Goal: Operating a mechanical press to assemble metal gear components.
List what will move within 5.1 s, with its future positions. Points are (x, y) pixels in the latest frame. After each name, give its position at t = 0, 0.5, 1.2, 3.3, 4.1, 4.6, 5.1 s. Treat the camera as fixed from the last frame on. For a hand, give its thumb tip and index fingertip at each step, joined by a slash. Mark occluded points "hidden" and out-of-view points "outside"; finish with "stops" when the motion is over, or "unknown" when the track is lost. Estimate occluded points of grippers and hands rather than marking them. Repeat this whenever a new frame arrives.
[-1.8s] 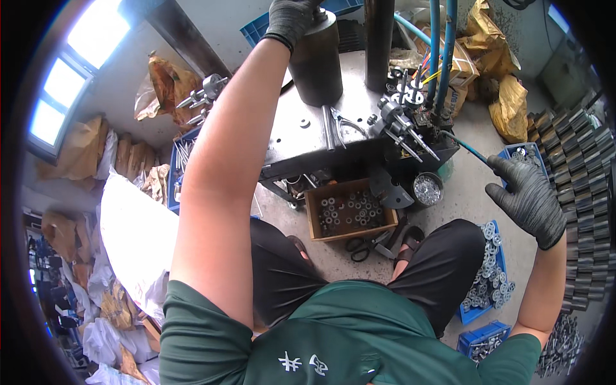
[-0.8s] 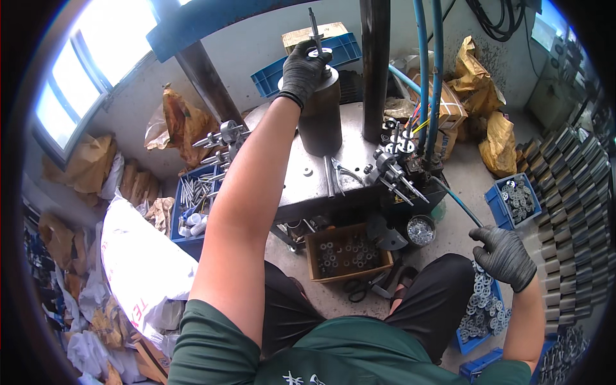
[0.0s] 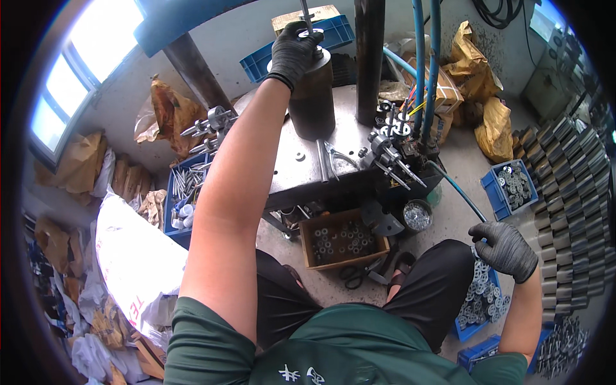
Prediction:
blue press lever with ball knob: (461, 193) (462, 192) (467, 172) (475, 130) (474, 183) stops
steel shaft with gears: (309, 30) (308, 32) (310, 33) hidden (361, 251) (344, 242) (349, 236)
left hand: (328, 34)/(313, 27) (323, 36)/(312, 32) (324, 35)/(316, 32) (326, 32)/(331, 30) (367, 250)/(379, 239) (351, 239)/(358, 226) (341, 219)/(344, 204)
right hand: (482, 242)/(477, 230) (484, 235)/(478, 221) (497, 169)/(493, 150) (493, 61)/(495, 56) (417, 224)/(396, 229) (366, 221)/(351, 223) (370, 231)/(367, 231)

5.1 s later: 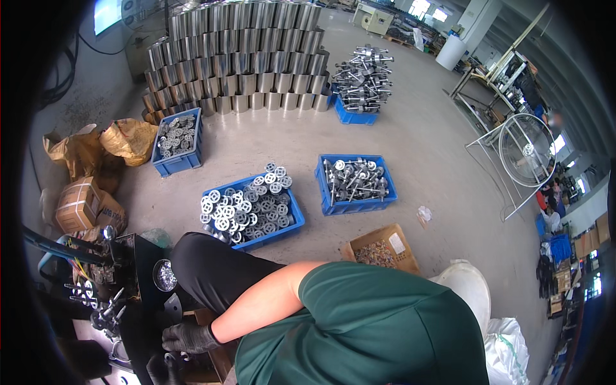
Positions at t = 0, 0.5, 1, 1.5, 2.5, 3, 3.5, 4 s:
steel shaft with gears: (178, 358) (171, 322) (296, 225) (346, 194) hidden hidden hidden hidden
small steel ring: (125, 384) (125, 384) (125, 384) (125, 384) (125, 384) (125, 384) (119, 375) (114, 367)
left hand: (166, 360)/(155, 355) (151, 352)/(149, 345) (169, 360)/(163, 354) (181, 369)/(176, 363) outside unknown
right hand: (166, 345)/(169, 344) (147, 307)/(153, 318) (300, 207)/(297, 211) (344, 188)/(345, 186) (139, 260)/(127, 267) (183, 332)/(179, 331) (153, 366)/(147, 367) (126, 358)/(120, 363)

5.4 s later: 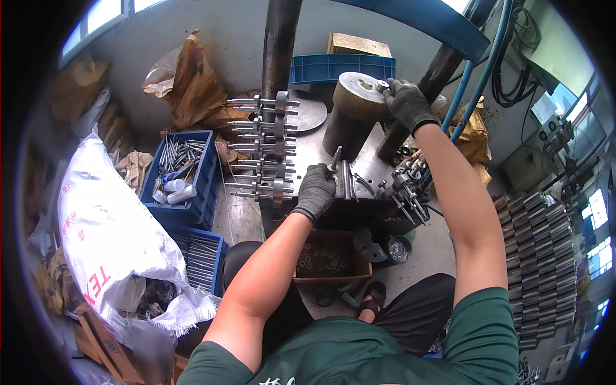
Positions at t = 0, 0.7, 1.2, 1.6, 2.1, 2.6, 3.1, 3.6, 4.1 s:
blue press lever with ball knob: (464, 229) (464, 229) (464, 229) (464, 229) (464, 229) (455, 226) (449, 239) stops
steel shaft with gears: (331, 169) (313, 179) (375, 63) (370, 62) (377, 64) stops
left hand: (332, 179)/(329, 171) (319, 188)/(313, 177) (375, 74)/(374, 56) (375, 70)/(368, 52) (386, 74)/(374, 55) (385, 75)/(377, 58) stops
right hand: (387, 89)/(390, 83) (374, 272)/(375, 267) (364, 270)/(361, 265) (368, 276)/(365, 269) (401, 272)/(397, 257) (468, 258)/(467, 247) (459, 278)/(457, 276) (467, 264)/(463, 256) (461, 274)/(456, 266)

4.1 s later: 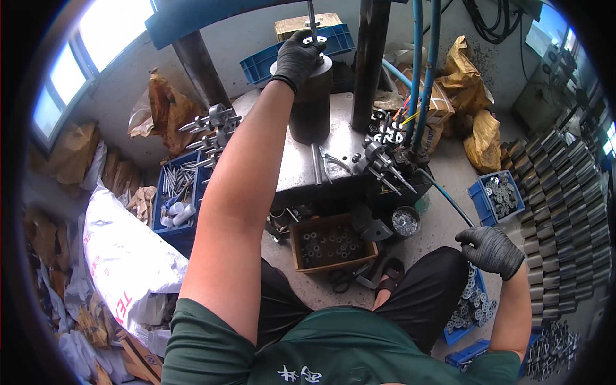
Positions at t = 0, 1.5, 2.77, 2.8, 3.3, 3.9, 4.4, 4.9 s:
blue press lever with ball knob: (449, 200) (450, 199) (457, 136) (458, 138) (469, 162) (466, 188) stops
steel shaft with gears: (314, 38) (314, 38) (293, 40) (296, 39) (339, 153) (375, 263) (478, 267) (431, 345)
left hand: (327, 43)/(317, 34) (328, 43)/(320, 41) (308, 46)/(307, 38) (307, 45)/(306, 37) (354, 174)/(347, 138) (360, 255)/(375, 240) (349, 228)/(357, 215) (323, 229)/(333, 222)
right hand: (467, 247)/(461, 237) (468, 247)/(463, 237) (471, 71)/(472, 73) (470, 70)/(471, 72) (496, 101)/(492, 104) (397, 234)/(380, 245) (506, 254)/(495, 251) (447, 338)/(439, 340)

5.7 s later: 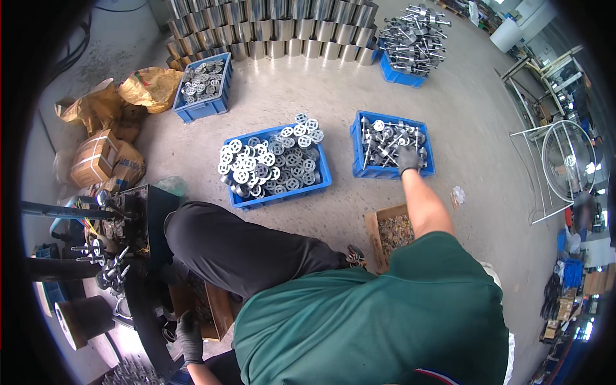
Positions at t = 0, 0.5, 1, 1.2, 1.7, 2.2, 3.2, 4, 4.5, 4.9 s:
steel shaft with gears: hidden hidden outside outside outside (140, 343) (137, 337) stops
left hand: (194, 323)/(189, 312) (197, 334)/(188, 325) (167, 364)/(157, 362) outside outside (138, 336)/(133, 334) (142, 335)/(142, 331) stops
right hand: (400, 146)/(403, 145) (277, 171)/(278, 175) (137, 290)/(132, 293) (177, 290)/(173, 292) (189, 285)/(186, 282) (202, 301)/(198, 298) (220, 315)/(215, 309) (221, 325)/(220, 322) (220, 342)/(219, 338) (215, 342)/(214, 339)

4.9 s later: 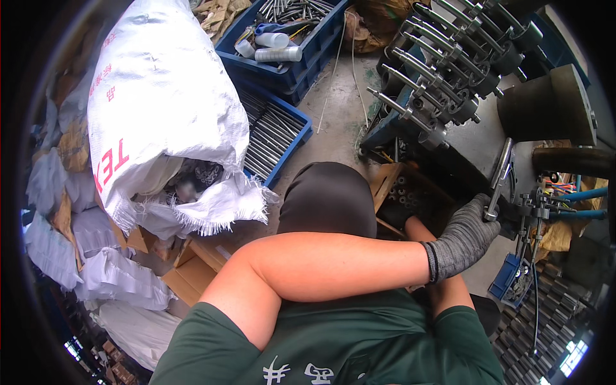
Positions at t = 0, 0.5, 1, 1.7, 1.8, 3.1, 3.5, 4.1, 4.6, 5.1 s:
steel shaft with gears: (493, 206) (487, 202) (469, 192) (469, 181) (470, 181) (475, 254) (504, 282) (506, 269) (513, 279) (499, 268)
handful of small steel rings: hidden hidden (486, 210) (495, 141) (496, 144) stops
small steel ring: hidden hidden hidden hidden hidden hidden (326, 189) (330, 179) (315, 163) hidden
left hand: (493, 223)/(491, 212) (490, 221)/(487, 206) (483, 208)/(478, 190) (481, 196)/(476, 181) (482, 198)/(476, 182) (486, 223)/(505, 187) (326, 139)/(326, 136) (328, 183)/(330, 180) (319, 160)/(319, 152) (594, 128)/(594, 120)
right hand: (373, 202)/(371, 193) (382, 212)/(380, 201) (473, 216)/(475, 207) (491, 146)/(496, 128) (499, 148)/(504, 130) (486, 254)/(464, 234) (497, 283)/(497, 261) (496, 277)/(502, 252) (495, 296)/(506, 259) (478, 283)/(488, 250)

